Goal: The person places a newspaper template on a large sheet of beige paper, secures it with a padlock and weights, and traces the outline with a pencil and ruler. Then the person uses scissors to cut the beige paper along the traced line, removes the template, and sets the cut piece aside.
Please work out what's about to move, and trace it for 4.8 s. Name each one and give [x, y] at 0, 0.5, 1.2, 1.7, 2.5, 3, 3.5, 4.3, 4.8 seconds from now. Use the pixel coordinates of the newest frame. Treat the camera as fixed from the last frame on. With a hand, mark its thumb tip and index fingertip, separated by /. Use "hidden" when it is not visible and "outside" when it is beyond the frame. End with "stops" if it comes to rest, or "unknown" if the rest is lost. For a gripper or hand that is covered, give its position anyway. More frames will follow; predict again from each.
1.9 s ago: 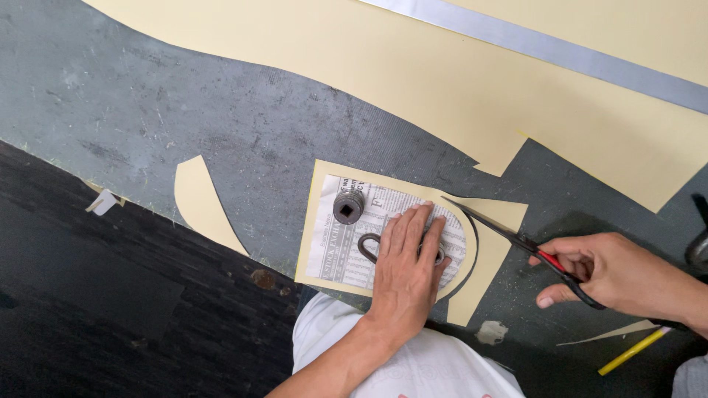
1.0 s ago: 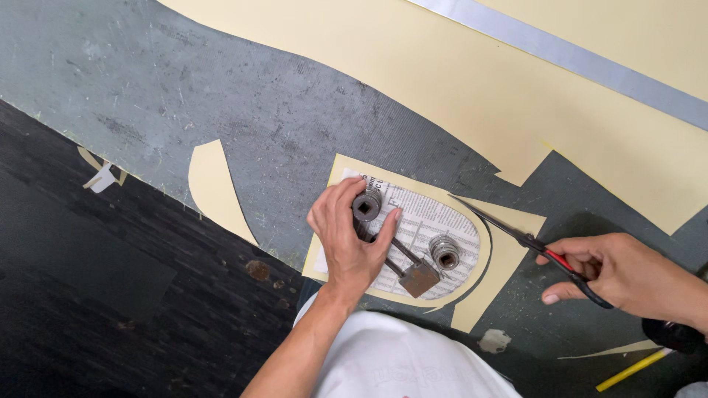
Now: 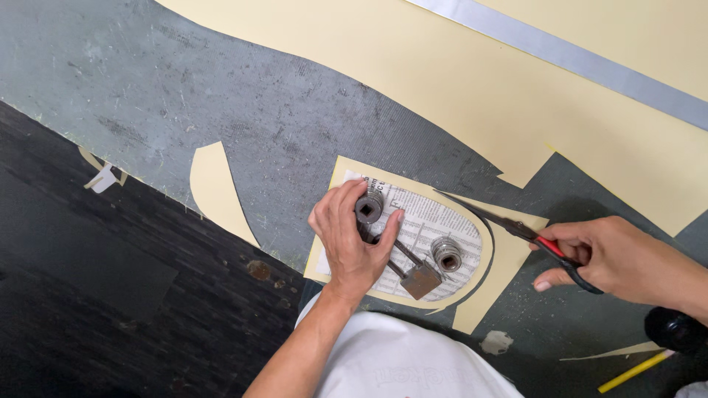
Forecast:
red and black scissors: [520, 230] [509, 224] [496, 220] [497, 211] outside [609, 368] [634, 364] [638, 357] [638, 357]
rusty long-shackle padlock: [414, 273] [414, 273] [414, 273] [414, 273] [414, 273] [414, 273] [414, 273] [418, 266] [522, 284]
dark metal socket weight: [370, 208] [370, 209] [369, 210] [371, 208] [389, 204] [423, 197] [421, 204] [575, 352] [575, 352]
silver metal socket weight: [447, 254] [447, 254] [447, 254] [447, 254] [447, 254] [447, 254] [447, 254] [455, 249] [552, 293]
curved beige offcut: [507, 259] [507, 259] [507, 259] [507, 259] [561, 396] hidden hidden hidden hidden
left hand: [400, 215]/[362, 183] [400, 215]/[363, 185] [399, 216]/[363, 185] [402, 216]/[366, 183] [266, 213]/[221, 181] [405, 219]/[429, 197] [424, 243]/[454, 214] [367, 262]/[363, 234] [367, 225]/[360, 190]
right hand: [541, 286]/[565, 268] [533, 281]/[542, 257] [510, 279]/[527, 255] [507, 269]/[529, 250] outside/[550, 384] [548, 386]/[611, 378] [583, 391]/[640, 380] [418, 314]/[437, 271] [501, 308]/[549, 293]

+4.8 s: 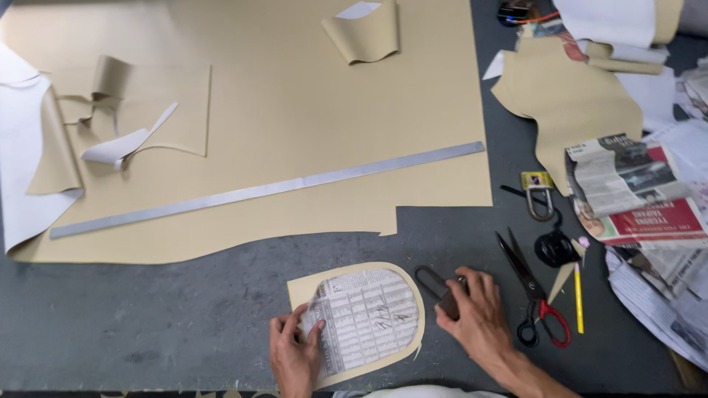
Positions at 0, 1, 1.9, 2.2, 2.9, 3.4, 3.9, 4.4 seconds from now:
newspaper template: [363, 321] [329, 213] stops
rounded beige piece with white back: [354, 323] [359, 314] [348, 310] [352, 306] [350, 307] [350, 307] [352, 303] [344, 308]
rusty long-shackle padlock: [442, 293] [455, 276] stops
silver metal socket weight: [461, 284] [484, 271] stops
yellow pencil: [579, 298] [544, 261] [472, 267] stops
left hand: [322, 328]/[304, 309] [369, 381]/[349, 325] [297, 331]/[278, 320] [299, 331]/[279, 320] [298, 330]/[283, 315] [298, 330]/[287, 314] [349, 315]/[342, 290] [390, 298]/[384, 281]
right hand: [438, 314]/[451, 282] [544, 279]/[549, 257] [363, 373]/[345, 321] [365, 370]/[348, 318] [366, 374]/[347, 318] [366, 373]/[347, 317] [370, 367]/[353, 320] [402, 363]/[388, 337]

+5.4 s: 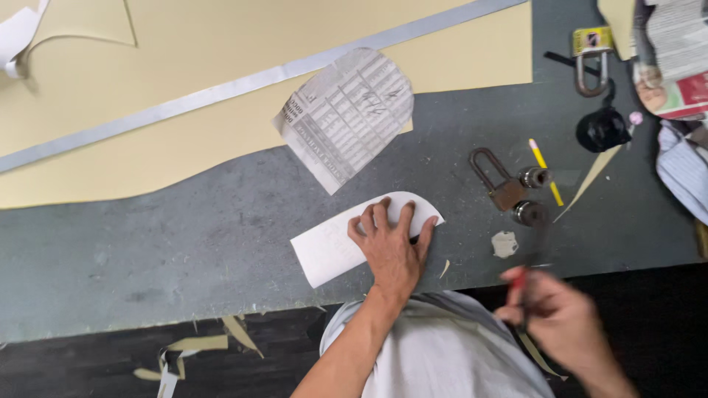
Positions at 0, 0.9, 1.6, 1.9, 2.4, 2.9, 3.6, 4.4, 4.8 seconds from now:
red and black scissors: [524, 271] [447, 294] [444, 287] [444, 284] [506, 316] [612, 270] stops
rounded beige piece with white back: [360, 235] [352, 245] [352, 243] [351, 242] [346, 244] [433, 237] [462, 189] [373, 208] [368, 206]
yellow pencil: [547, 174] [547, 174] [547, 174] [547, 174] [547, 174] [547, 174] [552, 204] [445, 293] [426, 300]
left hand: [434, 221]/[412, 206] [433, 227]/[410, 213] [434, 227]/[409, 212] [433, 226]/[408, 212] [406, 241]/[404, 214] [387, 286]/[379, 238] [396, 218]/[383, 209] [412, 284]/[384, 233] [410, 283]/[382, 232]
right hand: [505, 308]/[514, 292] [424, 332]/[431, 326] [418, 327]/[429, 321] [418, 325]/[429, 323] [474, 340]/[497, 326] [590, 311]/[629, 286] [539, 202]/[534, 165] [430, 272]/[419, 255] [422, 273]/[410, 261]

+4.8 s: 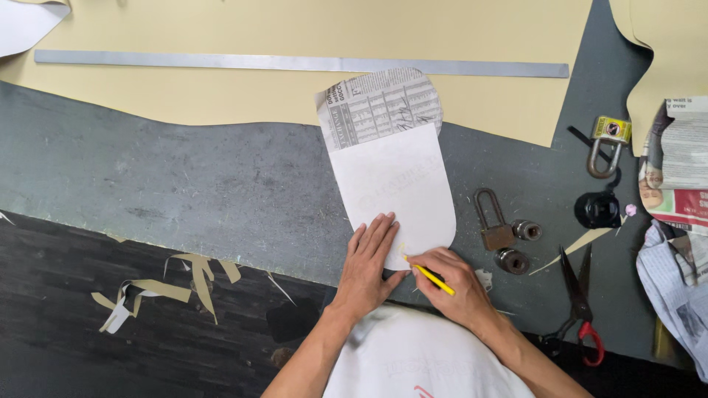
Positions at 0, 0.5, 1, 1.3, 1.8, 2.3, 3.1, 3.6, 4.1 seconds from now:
newspaper template: [378, 105] [378, 105] [378, 105] [378, 105] [378, 105] [382, 115] outside hidden hidden
rounded beige piece with white back: [395, 193] [393, 194] [391, 191] [391, 185] [443, 251] [571, 261] outside outside [670, 266]
yellow pencil: [431, 277] [442, 273] [446, 267] [477, 260] [520, 261] outside hidden hidden outside
left hand: [404, 277]/[395, 223] [404, 275]/[393, 222] [405, 273]/[394, 221] [399, 255]/[397, 223] [405, 234]/[410, 212] [331, 103]/[314, 77] outside outside/[697, 199] [622, 256]/[589, 213]
right hand: [418, 270]/[412, 256] [428, 264]/[422, 252] [432, 259]/[427, 247] [465, 247]/[464, 230] [478, 257]/[480, 240] [617, 275]/[625, 253] outside unknown

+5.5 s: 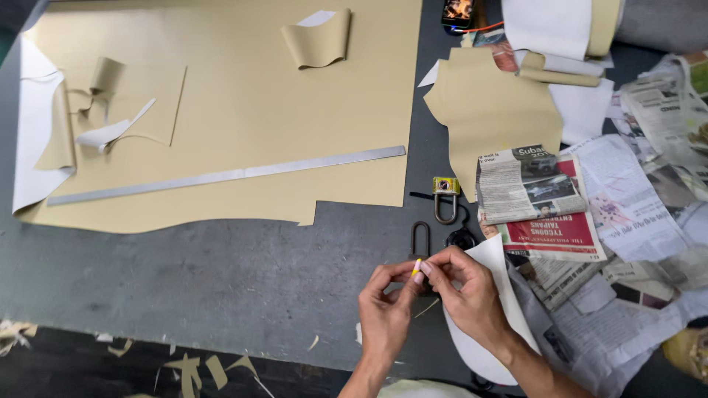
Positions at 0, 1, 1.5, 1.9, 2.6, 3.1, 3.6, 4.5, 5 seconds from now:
yellow pencil: [417, 269] [327, 271] [340, 264] [341, 259] [333, 267] [310, 267] [300, 268] [313, 248] [320, 252]
thin white pencil wrapper strip: hidden hidden hidden hidden hidden [296, 262] [286, 263] [291, 254] [290, 248]
left hand: [420, 276]/[418, 264] [318, 271]/[328, 266] [328, 260]/[336, 259] [331, 257]/[339, 255] [316, 262]/[322, 260] [285, 264]/[289, 264] [273, 264]/[277, 264] [266, 265]/[271, 266] [259, 266]/[264, 266]
right hand: [426, 269]/[426, 270] [331, 287]/[331, 273] [349, 277]/[346, 263] [348, 272]/[346, 257] [336, 272]/[337, 262] [310, 277]/[311, 269] [304, 271]/[297, 269] [314, 253]/[312, 249] [317, 253]/[315, 240]

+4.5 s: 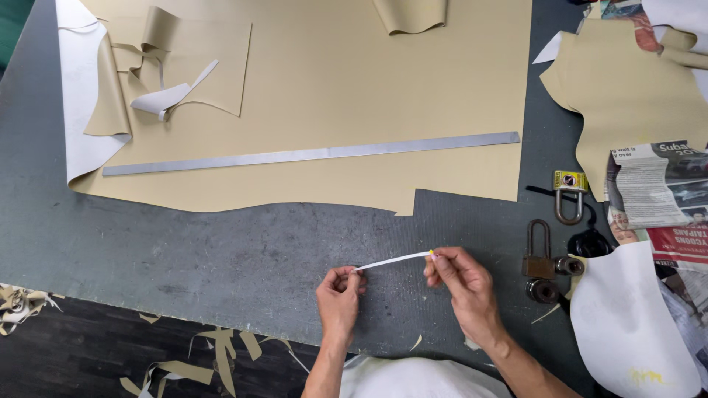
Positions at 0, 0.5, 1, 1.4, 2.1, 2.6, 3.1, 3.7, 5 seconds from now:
yellow pencil: [433, 255] [444, 260] [443, 258] [474, 211] [394, 167] [430, 140] [404, 100] [375, 53] [404, 296]
long metal ruler: [313, 154] [313, 154] [313, 154] [313, 154] [297, 159] [295, 163] [317, 64] [283, 14] [292, 29]
large beige sheet: [304, 99] [304, 99] [304, 99] [304, 99] [274, 88] [268, 83] [259, 85] [225, 88] [265, 119]
thin white pencil wrapper strip: [393, 260] [391, 252] [386, 254] [266, 331] hidden hidden hidden hidden hidden
left hand: [356, 270]/[358, 270] [346, 270]/[349, 270] [334, 281]/[336, 279] [252, 341]/[258, 347] [123, 161]/[106, 159] [145, 123]/[119, 116] [94, 127]/[87, 131] [123, 121]/[93, 102] [219, 192]/[225, 167]
right hand: [437, 262]/[429, 256] [441, 261]/[435, 246] [444, 248]/[429, 246] [458, 210]/[451, 207] [389, 171]/[389, 153] [408, 151]/[414, 148] [412, 100]/[419, 97] [365, 57]/[372, 50] [399, 297]/[406, 279]

